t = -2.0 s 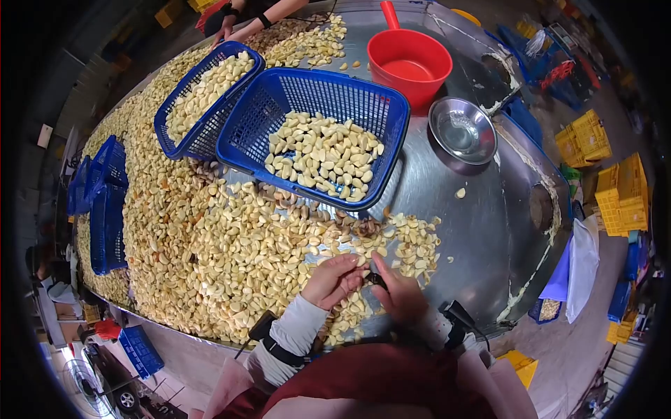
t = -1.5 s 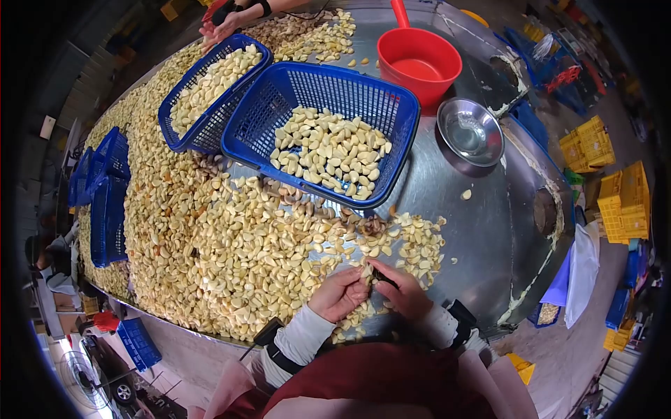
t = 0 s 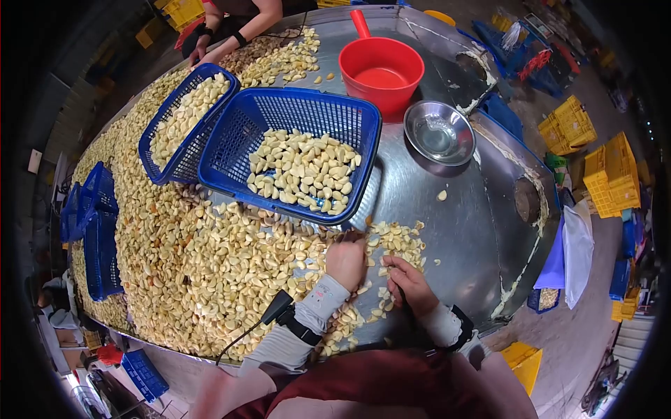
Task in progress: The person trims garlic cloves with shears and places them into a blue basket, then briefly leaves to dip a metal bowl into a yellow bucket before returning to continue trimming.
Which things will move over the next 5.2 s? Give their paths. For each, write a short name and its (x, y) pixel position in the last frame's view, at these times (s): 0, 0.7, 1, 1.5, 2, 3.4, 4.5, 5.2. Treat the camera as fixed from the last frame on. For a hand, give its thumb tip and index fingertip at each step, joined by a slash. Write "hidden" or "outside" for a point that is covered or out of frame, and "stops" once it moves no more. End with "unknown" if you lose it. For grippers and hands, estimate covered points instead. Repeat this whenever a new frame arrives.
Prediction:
small black shears: (399, 289) (388, 278) (410, 281) (395, 284) (379, 286) (346, 304) (396, 295) (370, 297)
left hand: (361, 254)/(360, 252) (368, 277)/(369, 266) (352, 259)/(358, 252) (304, 286)/(290, 266) (338, 324)/(332, 311) (318, 303)/(337, 296) (367, 302)/(364, 297) (327, 300)/(332, 292)
right hand: (393, 272)/(384, 260) (386, 285)/(381, 259) (407, 276)/(403, 257) (354, 340)/(334, 312) (383, 293)/(366, 267) (343, 317)/(333, 291) (390, 276)/(380, 264) (367, 295)/(363, 276)

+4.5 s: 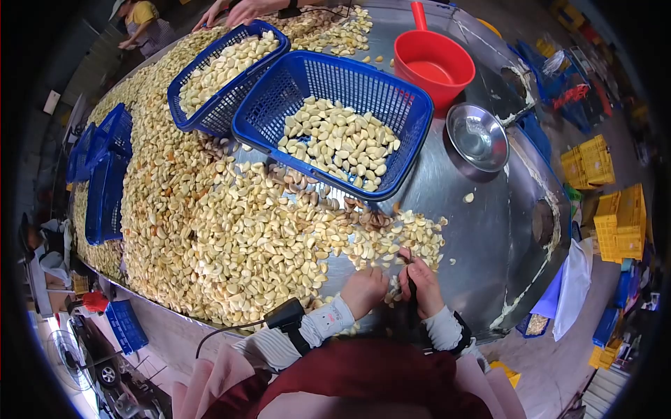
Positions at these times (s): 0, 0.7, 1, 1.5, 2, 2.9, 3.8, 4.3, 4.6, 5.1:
small black shears: (412, 286) (386, 283) (389, 279) (382, 283) (386, 271) (375, 279) (435, 273) (407, 267) (395, 272) (392, 272)
pale garlic clove: hidden hidden hidden (371, 285) (365, 257) (364, 268) hidden hidden hidden hidden
left hand: (380, 288)/(379, 283) (346, 278)/(352, 271) (349, 258)/(348, 253) (366, 280)/(367, 275) (369, 260)/(372, 252) (359, 270)/(371, 260) (376, 198)/(397, 179) (377, 248)/(380, 241) (373, 253)/(382, 249) (377, 266)/(386, 260)
right hand: (411, 265)/(402, 251) (385, 281)/(382, 261) (382, 283)/(383, 253) (382, 279)/(375, 260) (384, 280)/(379, 255) (376, 286)/(373, 260) (453, 272)/(419, 243) (406, 271)/(403, 250) (390, 280)/(396, 247) (395, 279)/(395, 252)

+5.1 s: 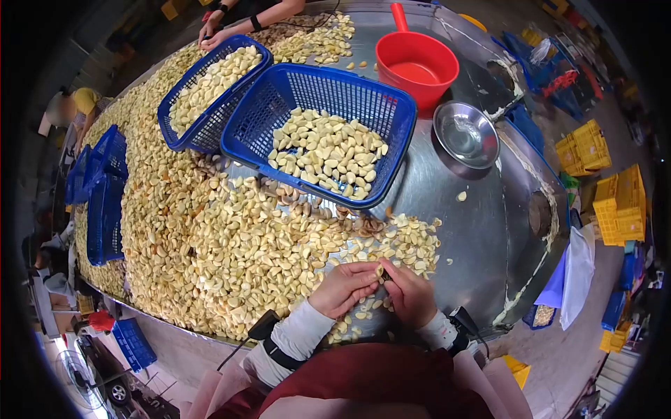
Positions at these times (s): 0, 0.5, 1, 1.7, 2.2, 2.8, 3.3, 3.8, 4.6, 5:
small black shears: (386, 278) (415, 282) (396, 269) (402, 282) (377, 242) (391, 271) (366, 281) (374, 289) (404, 273) (407, 271)
pale garlic clove: hidden hidden hidden hidden hidden hidden (354, 267) (358, 279) (380, 253) hidden
left hand: (371, 273)/(380, 266) (406, 226)/(408, 223) (379, 249)/(388, 251) (352, 183)/(347, 160) (346, 271)/(338, 250) (323, 251)/(321, 245) (347, 269)/(346, 262) (358, 288)/(356, 276) (377, 256)/(384, 256) (349, 185)/(358, 154)
right hand: (390, 284)/(387, 257) (414, 273)/(404, 258) (395, 279)/(403, 245) (403, 268)/(391, 254) (380, 259)/(378, 231) (387, 279)/(381, 254) (362, 287)/(363, 256) (371, 292)/(361, 273) (401, 276)/(401, 250) (403, 274)/(404, 248)

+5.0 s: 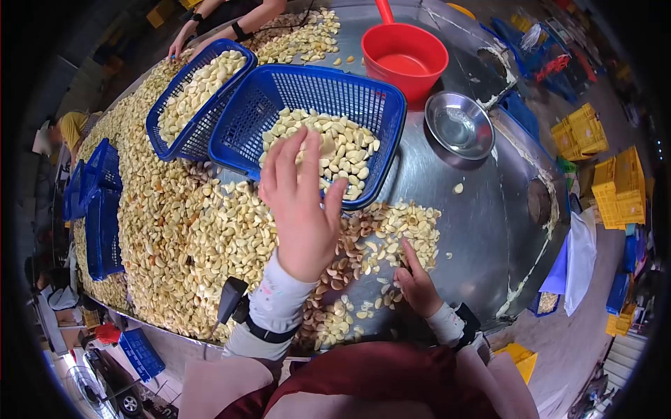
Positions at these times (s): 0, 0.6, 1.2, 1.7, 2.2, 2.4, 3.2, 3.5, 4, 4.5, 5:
small black shears: (406, 268) (390, 274) (418, 285) (403, 277) (402, 280) (415, 285) (417, 285) (390, 268) (386, 268) (392, 242) (386, 265)
left hand: (337, 188)/(343, 155) (376, 264)/(375, 257) (390, 259)/(394, 250) (390, 270)/(390, 253) (383, 272)/(379, 253) (369, 270)/(366, 254) (366, 221)/(355, 206) (366, 249)/(365, 245) (339, 255)/(349, 254) (356, 259)/(356, 252) (346, 233)/(343, 227)
right hand: (402, 272)/(401, 245) (391, 284)/(396, 252) (421, 274)/(406, 264) (400, 286)/(406, 253) (394, 287)/(399, 256) (412, 277)/(397, 262) (412, 269)/(403, 256) (381, 278)/(392, 268) (371, 274)/(371, 258) (392, 254)/(388, 231) (374, 264)/(371, 244)

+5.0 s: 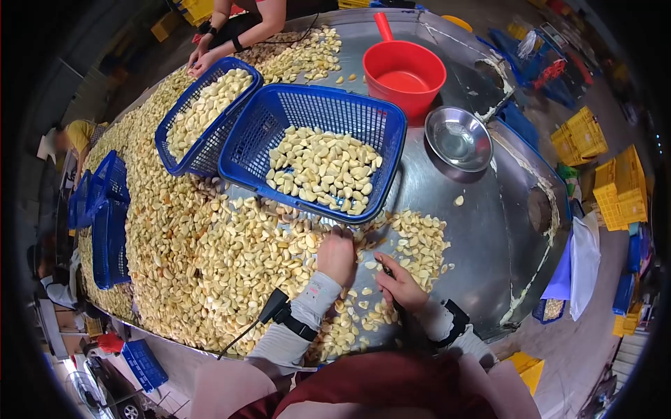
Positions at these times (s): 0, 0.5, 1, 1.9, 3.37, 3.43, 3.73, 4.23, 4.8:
small black shears: (390, 277) (377, 280) (385, 288) (399, 264) (365, 292) (360, 291) (348, 289) (332, 302) (359, 297)
pale garlic clove: hidden hidden hidden hidden hidden hidden (315, 266) (327, 290) hidden
left hand: (351, 246)/(348, 241) (359, 268)/(363, 268) (355, 263)/(355, 263) (358, 315)/(353, 293) (299, 276)/(303, 265) (292, 266)/(293, 256) (309, 271)/(312, 262) (318, 285)/(327, 287) (299, 261)/(300, 261)
right hand: (379, 276)/(375, 257) (372, 285)/(367, 258) (378, 281)/(371, 265) (398, 274)/(397, 244) (361, 298)/(355, 274) (356, 298)/(349, 274) (348, 299)/(339, 274) (337, 309)/(328, 280) (353, 295)/(347, 275)

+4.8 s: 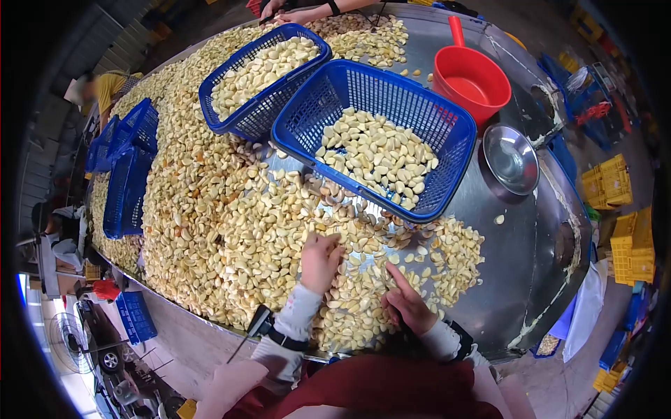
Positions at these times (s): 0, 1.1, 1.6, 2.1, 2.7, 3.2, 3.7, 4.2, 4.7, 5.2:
small black shears: (394, 296) (403, 298) (412, 308) (375, 302) (396, 303) (375, 330) (374, 307) (398, 318) (396, 305) (374, 315)
pale garlic clove: hidden hidden hidden hidden hidden (362, 305) (365, 299) (362, 290) hidden hidden
left hand: (339, 248)/(339, 248) (371, 257)/(381, 255) (367, 238)/(365, 230) (360, 294)/(351, 263) (361, 312)/(364, 305) (349, 303)/(358, 299) (356, 299)/(362, 295) (358, 278)/(371, 278) (360, 285)/(360, 278) (360, 318)/(357, 304)
right hand: (390, 293)/(384, 272) (400, 283)/(385, 267) (404, 287)/(392, 274) (371, 309)/(379, 275) (390, 321)/(404, 287) (370, 339)/(377, 306) (373, 316)/(371, 288) (391, 308)/(386, 288) (392, 305)/(388, 284) (372, 324)/(367, 299)

